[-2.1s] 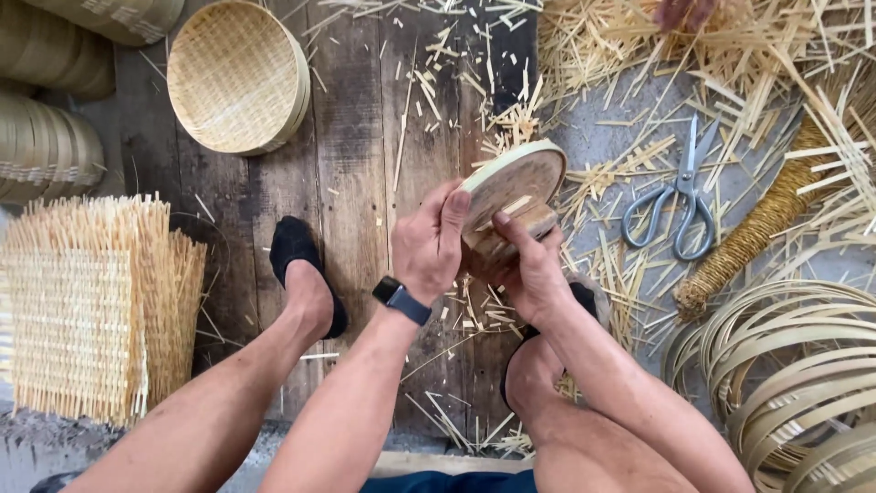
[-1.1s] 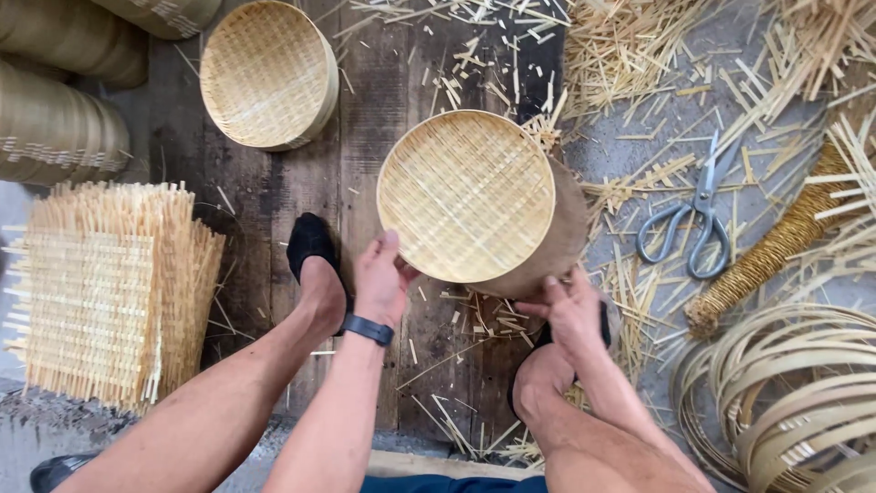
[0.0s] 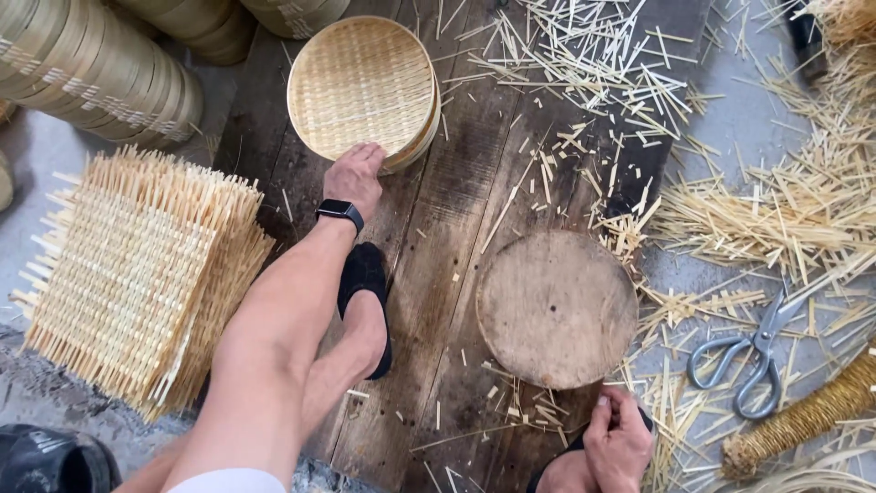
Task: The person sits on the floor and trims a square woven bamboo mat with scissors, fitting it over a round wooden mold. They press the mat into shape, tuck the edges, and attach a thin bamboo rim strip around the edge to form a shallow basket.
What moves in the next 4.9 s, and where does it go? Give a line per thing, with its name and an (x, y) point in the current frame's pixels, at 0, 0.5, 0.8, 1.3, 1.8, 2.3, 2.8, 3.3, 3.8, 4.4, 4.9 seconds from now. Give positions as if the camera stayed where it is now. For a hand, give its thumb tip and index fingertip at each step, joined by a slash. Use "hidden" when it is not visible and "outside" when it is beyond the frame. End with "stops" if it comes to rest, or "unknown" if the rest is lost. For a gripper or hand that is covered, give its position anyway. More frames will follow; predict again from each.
round shallow bamboo basket: (361, 90) (370, 99) (394, 133) stops
square woven bamboo mat: (120, 279) (120, 279) (120, 279) (137, 269) (29, 158) (577, 319) (570, 305) (563, 295) stops
thin bamboo rim hoop: hidden hidden hidden hidden hidden hidden hidden outside outside outside (698, 448)
left hand: (366, 169)/(385, 150) (375, 168)/(385, 153) (268, 220)/(246, 175) (207, 311)/(162, 283) (7, 225)/(25, 201) (525, 371)/(539, 347) (490, 289)/(481, 275) (485, 269)/(456, 237) (417, 224)/(385, 207) (557, 247)/(557, 232) (637, 323)/(649, 341)
right hand: (605, 399)/(607, 389) (601, 398)/(604, 390) (613, 391)/(616, 385) (616, 390)/(619, 386) (630, 385)/(630, 379) (635, 358)/(638, 344) (650, 360)/(663, 354) outside outside outside (696, 486)/(736, 428)

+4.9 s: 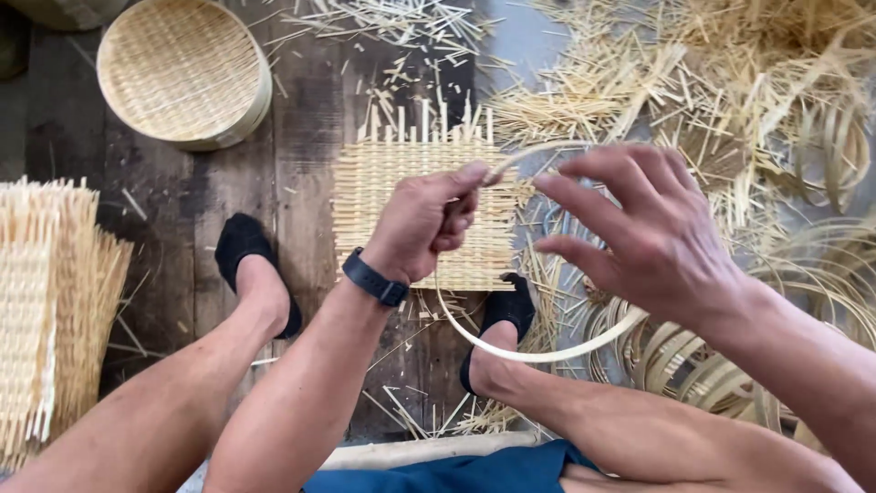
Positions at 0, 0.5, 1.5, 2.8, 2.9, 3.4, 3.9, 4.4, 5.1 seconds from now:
square woven bamboo mat: (424, 208) (424, 208) (424, 208) (424, 208) (424, 208) (424, 208) (424, 208) (436, 164) (433, 180)
thin bamboo rim hoop: (545, 251) (514, 300) (465, 217) (427, 194) (429, 195) (429, 192) (427, 200) (439, 176) (433, 186)
left hand: (470, 163)/(486, 181) (429, 158)/(458, 227) (368, 145)/(379, 163) (355, 196)/(349, 192) (358, 198)/(351, 195) (360, 202)/(352, 198) (357, 203)/(349, 199) (430, 123)/(428, 113) (370, 159)/(363, 167)
right hand: (537, 254)/(546, 194) (460, 223)/(467, 205) (565, 160)/(542, 179) (488, 176)/(495, 174) (487, 177)/(494, 176) (488, 177)/(495, 176) (487, 181)/(494, 180) (414, 255)/(405, 195) (489, 196)/(496, 193)

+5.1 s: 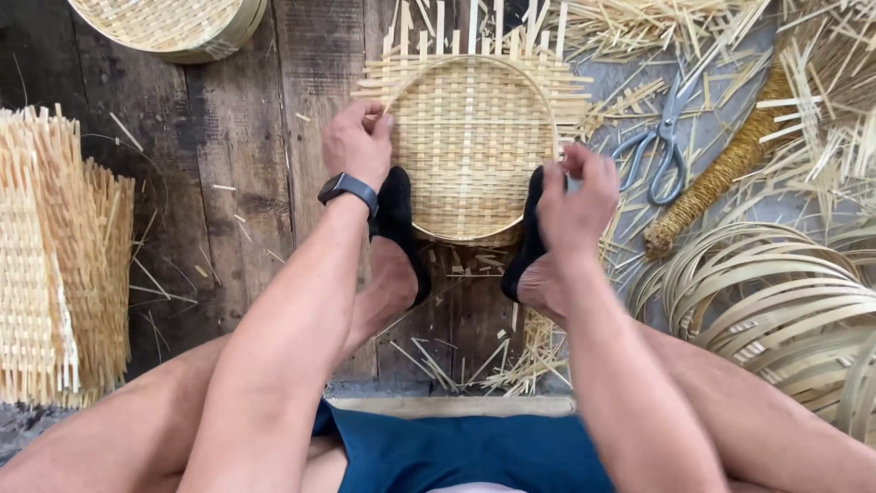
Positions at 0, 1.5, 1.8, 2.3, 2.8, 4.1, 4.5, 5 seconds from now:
square woven bamboo mat: (471, 144) (477, 142) (473, 143) (472, 153) (461, 164) (445, 165) (458, 181) (518, 168)
thin bamboo rim hoop: (469, 148) (477, 145) (472, 148) (470, 157) (464, 165) (448, 164) (461, 182) (511, 164)
left hand: (390, 109)/(381, 119) (468, 56)/(470, 57) (467, 68)/(469, 66) (463, 64)/(463, 64) (451, 81)/(450, 90) (371, 96)/(371, 117) (384, 100)/(379, 127) (483, 222)/(484, 219)
right hand: (541, 170)/(549, 167) (444, 226)/(433, 178) (428, 244)/(430, 180) (453, 244)/(450, 172) (460, 164)/(463, 123) (380, 87)/(414, 100) (457, 59)/(457, 56) (687, 207)/(688, 214)

